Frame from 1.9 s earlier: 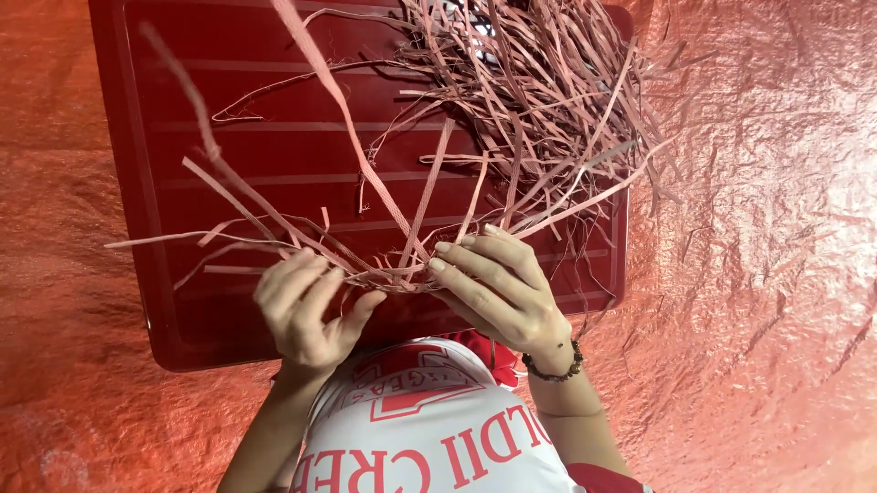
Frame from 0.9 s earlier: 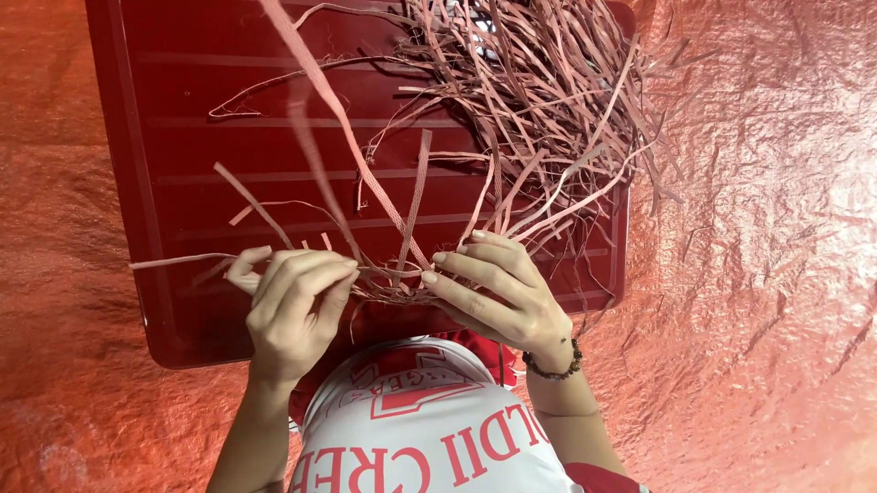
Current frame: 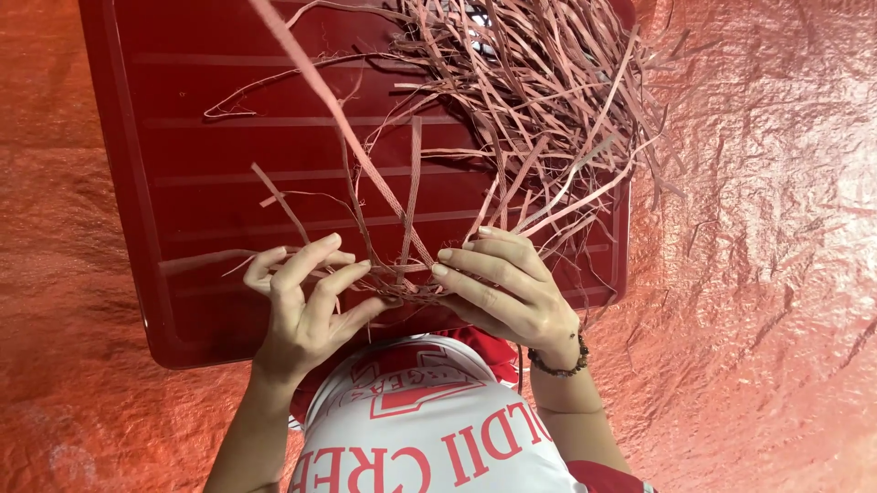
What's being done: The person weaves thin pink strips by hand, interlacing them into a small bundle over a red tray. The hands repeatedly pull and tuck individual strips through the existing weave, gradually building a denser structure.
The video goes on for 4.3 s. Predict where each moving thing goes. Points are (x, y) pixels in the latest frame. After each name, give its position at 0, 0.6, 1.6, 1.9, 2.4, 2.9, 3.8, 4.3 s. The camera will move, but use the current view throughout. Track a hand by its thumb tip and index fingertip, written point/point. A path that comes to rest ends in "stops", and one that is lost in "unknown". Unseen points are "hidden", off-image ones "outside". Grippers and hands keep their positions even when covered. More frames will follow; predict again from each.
small woven piece of pink strips: (404, 285) (411, 287) (420, 285) (420, 286) (419, 278) (421, 278) (391, 249) (389, 243)
left hand: (390, 298)/(365, 261) (409, 297)/(386, 262) (396, 288)/(404, 262) (390, 291)/(418, 266) (394, 292)/(391, 262) (400, 286)/(403, 269) (391, 270)/(344, 241) (404, 277)/(370, 248)
right hand: (439, 288)/(436, 274) (438, 287)/(434, 271) (436, 283)/(438, 254) (436, 295)/(435, 273) (440, 287)/(441, 268) (449, 285)/(449, 275) (431, 259)/(439, 209) (407, 266)/(419, 244)

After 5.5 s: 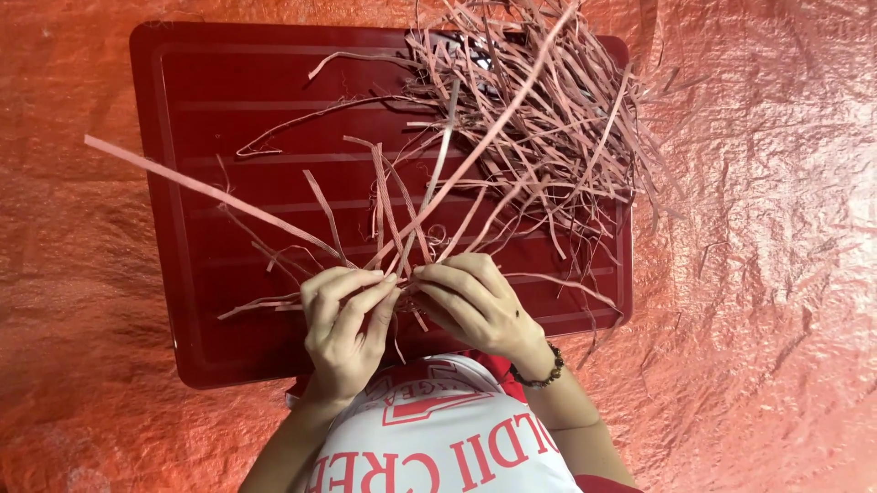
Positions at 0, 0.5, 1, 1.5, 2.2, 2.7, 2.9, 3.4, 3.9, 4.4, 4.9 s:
small woven piece of pink strips: (404, 281) (417, 291) (424, 301) (426, 310) (422, 304) (417, 300) (418, 301) (416, 302) (424, 307) (432, 305) (435, 303)
left hand: (396, 288)/(395, 279) (419, 304)/(406, 279) (421, 318)/(415, 307) (419, 323)/(422, 319) (421, 315)/(423, 308) (421, 317)/(413, 300) (420, 318)/(419, 302) (415, 312)/(414, 300) (416, 322)/(408, 303) (429, 323)/(415, 304) (425, 308)/(434, 291)
right hand: (419, 292)/(419, 284) (430, 296)/(429, 285) (439, 298)/(432, 289) (434, 315)/(437, 314) (435, 302)/(440, 304) (422, 323)/(418, 309) (428, 316)/(424, 310) (418, 319)/(415, 320) (423, 322)/(450, 244) (432, 331)/(464, 259) (443, 289)/(447, 285)

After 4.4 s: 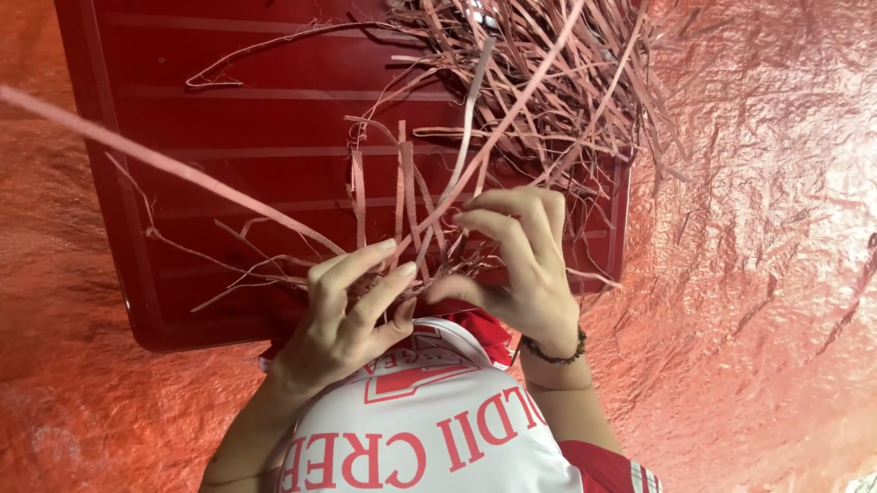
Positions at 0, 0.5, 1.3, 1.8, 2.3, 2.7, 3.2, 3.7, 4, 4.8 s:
small woven piece of pink strips: (425, 268) (428, 266) (419, 264) (428, 266) (430, 263) (415, 272) (404, 282) (401, 281) (403, 280) (395, 280)
left hand: (419, 288)/(406, 267) (415, 271)/(427, 252) (388, 274)/(402, 238) (402, 283)/(419, 259) (406, 278)/(420, 247) (417, 292)/(414, 247) (394, 271)/(382, 218) (393, 264)/(415, 254) (397, 263)/(405, 258) (378, 263)/(363, 250)
right hand: (425, 298)/(463, 217) (437, 251)/(443, 247) (429, 277)/(435, 234) (458, 233)/(472, 230) (446, 258)/(440, 238) (417, 259)/(427, 251) (414, 270)/(420, 267) (404, 275)/(419, 269) (409, 281)/(411, 268) (403, 290)/(415, 281)

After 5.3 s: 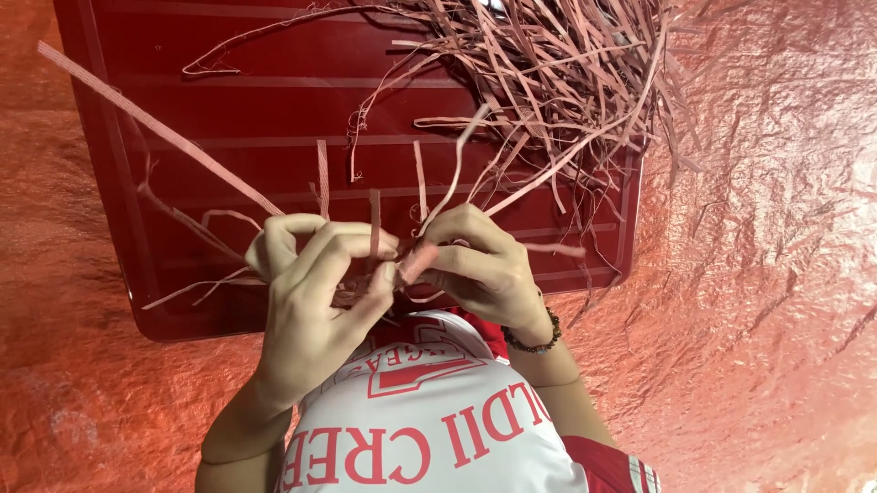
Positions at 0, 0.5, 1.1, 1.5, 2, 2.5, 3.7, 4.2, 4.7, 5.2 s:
small woven piece of pink strips: (399, 274) (399, 272) (406, 270) (412, 275) (420, 282) (415, 284) (399, 246) (392, 233) (390, 237) (388, 239)
left hand: (391, 262)/(387, 256) (383, 244)/(361, 257) (414, 253)/(406, 237) (423, 276)/(416, 256) (411, 266)/(404, 278) (419, 278)/(432, 282) (392, 237)/(389, 247) (384, 243)/(404, 234) (397, 249)/(394, 252) (390, 245)/(386, 251)
right hand: (415, 266)/(405, 268) (418, 270)/(415, 266) (416, 287)/(412, 285) (416, 310)/(408, 297) (445, 271)/(423, 281) (416, 281)/(416, 278) (409, 236)/(406, 220) (406, 242)/(401, 224) (403, 235)/(407, 218) (397, 236)/(402, 220)

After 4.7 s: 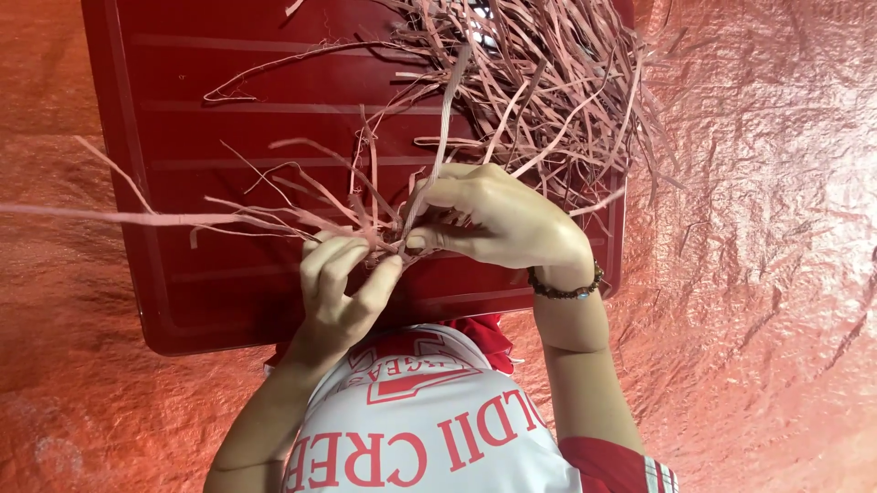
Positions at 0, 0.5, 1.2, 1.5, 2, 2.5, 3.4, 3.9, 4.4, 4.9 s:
left hand: (401, 257)/(399, 258) (394, 253)/(391, 258) (399, 244)/(400, 240) (409, 249)/(403, 235) (421, 247)/(393, 230) (424, 253)/(387, 231) (407, 268)/(369, 240) (398, 272)/(355, 241) (393, 266)/(365, 228) (392, 261)/(362, 235)
right hand: (407, 241)/(411, 226) (402, 242)/(407, 228) (405, 249)/(400, 236) (404, 242)/(399, 234) (403, 229)/(404, 236) (416, 217)/(415, 228) (422, 217)/(426, 228) stops

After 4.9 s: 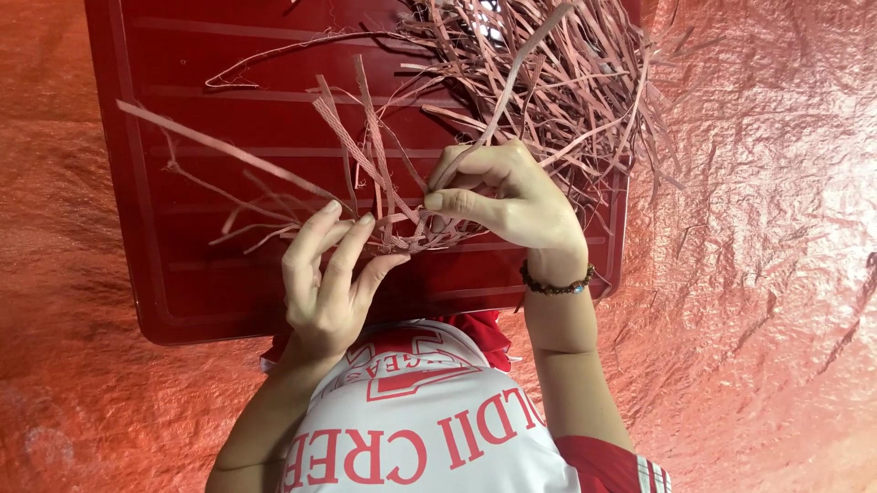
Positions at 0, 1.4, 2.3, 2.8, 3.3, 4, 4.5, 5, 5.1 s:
small woven piece of pink strips: (408, 234) (411, 245) (409, 244) (407, 240) (407, 244) (401, 195) (411, 219) (424, 212) (423, 212)
left hand: (395, 247)/(365, 220) (401, 266)/(372, 224) (388, 258)/(348, 217) (383, 253)/(336, 223) (438, 273)/(399, 233) (385, 225)/(324, 192) (419, 254)/(354, 228) (411, 241)/(380, 198) (412, 250)/(382, 216)
right hand: (429, 202)/(433, 214) (416, 216)/(420, 223) (421, 219)/(425, 222) (418, 211)/(420, 216) (398, 229)/(404, 227) (450, 389)/(450, 357) (475, 233)/(469, 218) (490, 224)/(474, 211) (484, 222)/(470, 211)

